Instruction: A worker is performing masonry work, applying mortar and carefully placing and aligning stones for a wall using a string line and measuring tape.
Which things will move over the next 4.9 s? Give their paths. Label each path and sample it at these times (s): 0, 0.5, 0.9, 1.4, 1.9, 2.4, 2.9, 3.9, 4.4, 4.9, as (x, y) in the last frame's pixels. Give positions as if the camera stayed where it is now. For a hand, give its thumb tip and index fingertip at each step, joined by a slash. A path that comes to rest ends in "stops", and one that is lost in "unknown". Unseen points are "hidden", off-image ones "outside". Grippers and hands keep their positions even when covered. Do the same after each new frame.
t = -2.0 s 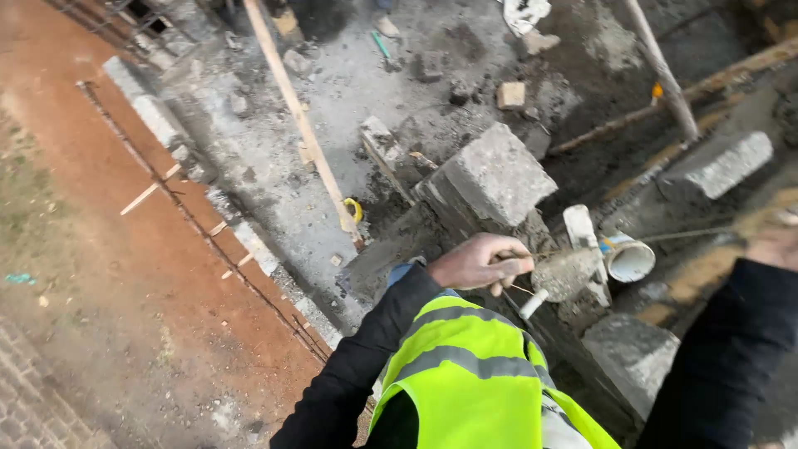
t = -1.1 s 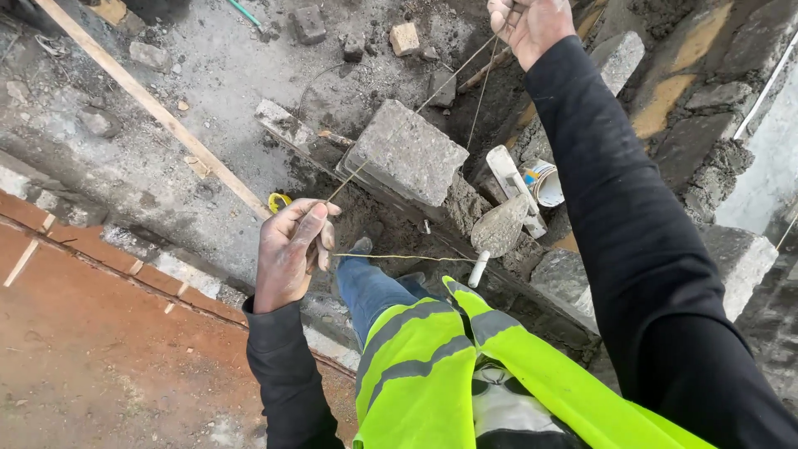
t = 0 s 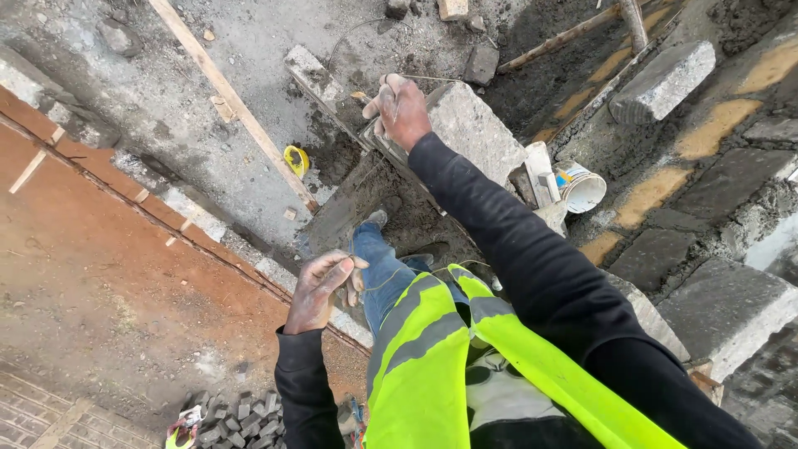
thin yellow string line: (405, 264) (389, 256) (399, 233) (434, 263) (410, 197) (421, 181) (409, 151) (518, 259) (484, 292) (497, 307)
mason's trowel with white handle: (550, 220) (550, 220) (550, 220) (550, 220) (550, 220) (550, 220) (550, 220) (550, 220) (550, 220) (569, 249)
left hand: (349, 262)/(366, 264) (379, 259)/(391, 267) (393, 253)/(406, 261) (416, 232)/(407, 228) (404, 132)/(414, 142) (377, 95)/(385, 107) (426, 79)/(430, 84) (669, 338)/(619, 332) (590, 383)/(546, 384) (528, 345)/(498, 345)
right hand: (381, 89)/(374, 85) (384, 170)/(372, 166) (396, 172)/(382, 169) (452, 192)/(439, 198) (422, 218)/(411, 214) (483, 173)/(487, 170) (484, 175)/(475, 177) (510, 248)/(497, 250) (510, 261)/(496, 259) (528, 273)/(511, 275)

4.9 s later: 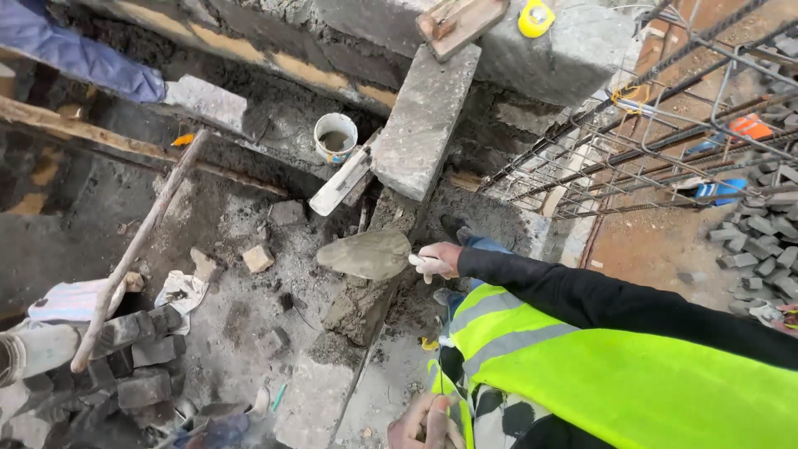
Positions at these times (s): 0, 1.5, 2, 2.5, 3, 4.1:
thin yellow string line: (440, 343) (512, 115) (544, 142) (541, 156) (527, 172) (535, 142)
mason's trowel with white handle: (370, 254) outside (603, 16) (592, 11) outside (600, 44)
wooden plastering float: (461, 21) (461, 21) (461, 21) (461, 21) (461, 21) outside
left hand: (443, 390)/(458, 401) (471, 165)/(486, 178) (511, 155)/(517, 175) (510, 174)/(514, 196) (501, 192)/(511, 200) (484, 190)/(492, 201)
right hand: (412, 265)/(422, 272) (550, 6)/(534, 28) (602, 60)/(587, 71) (600, 51)/(600, 70) (543, 19)/outside outside

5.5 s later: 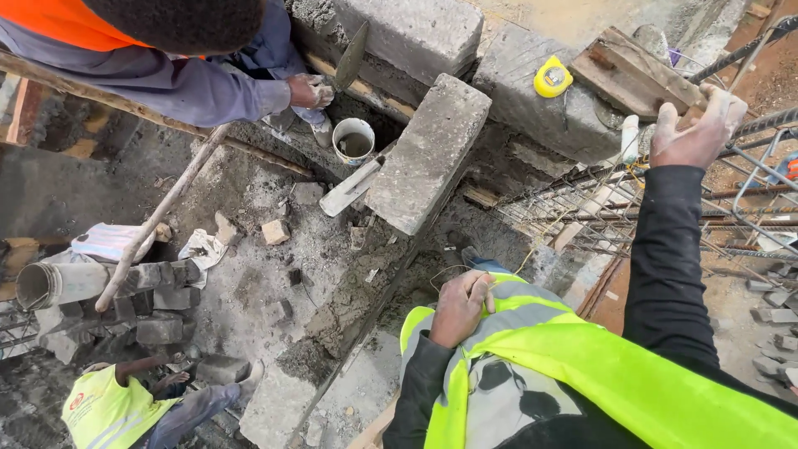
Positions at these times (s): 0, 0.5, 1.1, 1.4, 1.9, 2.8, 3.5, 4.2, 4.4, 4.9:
thin yellow string line: (524, 262) (529, 266) (545, 269) (542, 262) (563, 233) (527, 367) (453, 353) (478, 345) (499, 302) (441, 153)
left hand: (489, 275)/(491, 300) (494, 283)/(505, 285) (497, 289)/(504, 291) (485, 285)/(495, 288) (487, 290)/(493, 298) (442, 314)/(463, 307) (450, 399)/(471, 384) (361, 335)/(387, 326) (294, 296)/(321, 290) (287, 180)/(303, 179)
right hand: (675, 109)/(699, 93) (599, 177)/(579, 185) (675, 169)/(663, 162) (606, 199)/(596, 195) (690, 101)/(674, 95) unknown

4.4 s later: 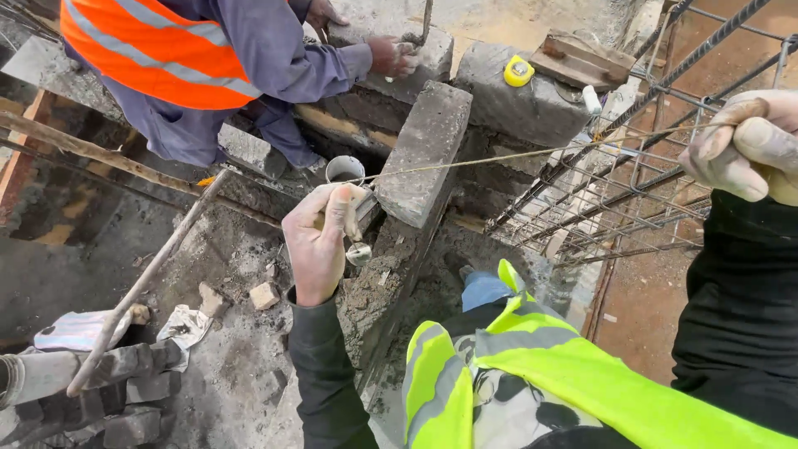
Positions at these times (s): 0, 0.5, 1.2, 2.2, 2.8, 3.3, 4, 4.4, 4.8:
thin yellow string line: (524, 153) (442, 107) (495, 77) (500, 94) (509, 75) (526, 36) (511, 91) (491, 139) (468, 154)
left hand: (346, 189)/(366, 193) (306, 159)/(319, 160) (381, 127)/(381, 119) (424, 84)/(428, 92) (445, 67)/(445, 75) (451, 70)/(447, 66) (503, 93)/(512, 100) (491, 138)/(500, 144) (464, 194)/(475, 199)
right hand: (741, 130)/(698, 145) (566, 65)/(557, 84) (565, 50)/(554, 49) (556, 79)/(544, 79) (569, 69)/(548, 80) (570, 45)/(551, 57) (554, 112)/(538, 114) (525, 177)/(514, 188) (507, 186)/(504, 184)

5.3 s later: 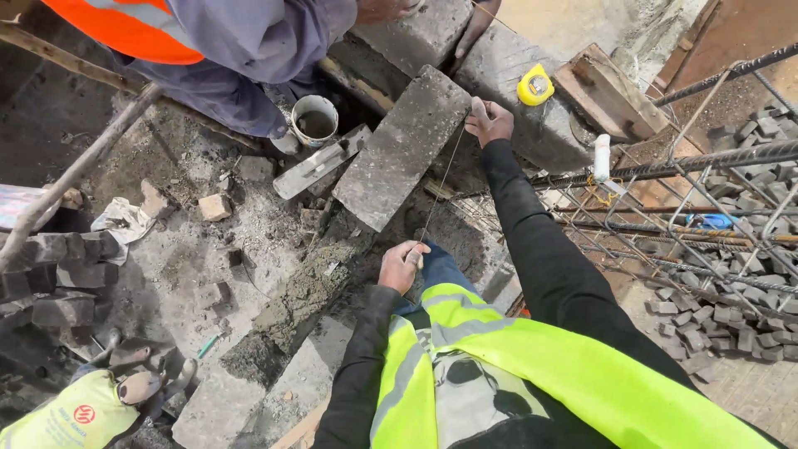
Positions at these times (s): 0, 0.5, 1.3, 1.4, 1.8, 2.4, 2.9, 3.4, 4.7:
thin yellow string line: (444, 181) (462, 182) (421, 210) (412, 220) (353, 308) (287, 408) outside outside outside
left hand: (418, 242)/(428, 247) (440, 254)/(446, 258) (379, 273)/(384, 272) (365, 291)/(372, 287) (324, 353)/(330, 344) (281, 432)/(279, 427) outside outside outside
right hand: (473, 99)/(474, 100) (482, 101)/(482, 104) (462, 127)/(475, 119) (457, 136)/(477, 126) (367, 257)/(361, 249) (298, 402)/(320, 383) (321, 442)/(333, 421) outside (114, 368)/(123, 340)

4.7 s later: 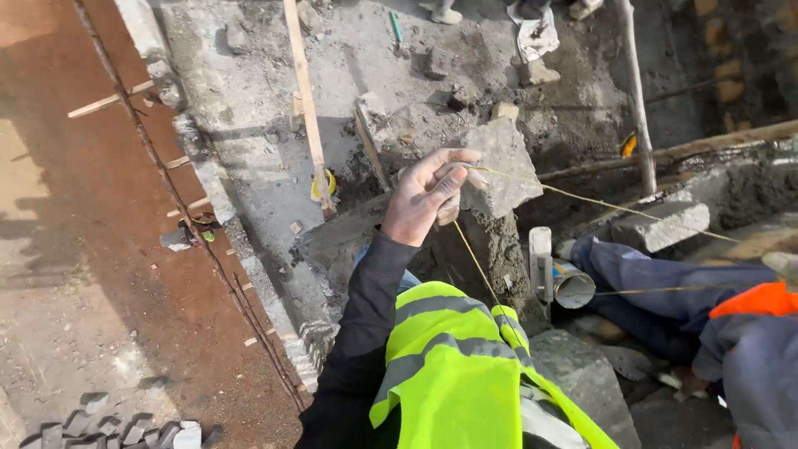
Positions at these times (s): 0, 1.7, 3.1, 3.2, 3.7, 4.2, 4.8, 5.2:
thin yellow string line: (598, 202) (496, 111) (483, 149) (482, 152) (468, 228) (461, 205) (459, 215) (456, 229)
left hand: (465, 171)/(477, 157) (456, 139)/(460, 138) (449, 175)/(451, 177) (452, 176)/(452, 179) (453, 175)/(452, 180) (445, 175)/(441, 180) (442, 174)/(441, 179) (454, 187)/(455, 196)
right hand: (728, 253)/(728, 259) (657, 83)/(670, 77) (515, 134)/(523, 136) (523, 141)/(529, 144) (564, 142)/(580, 157) (497, 161)/(485, 179) (479, 225)/(469, 228) (465, 235)/(468, 233)

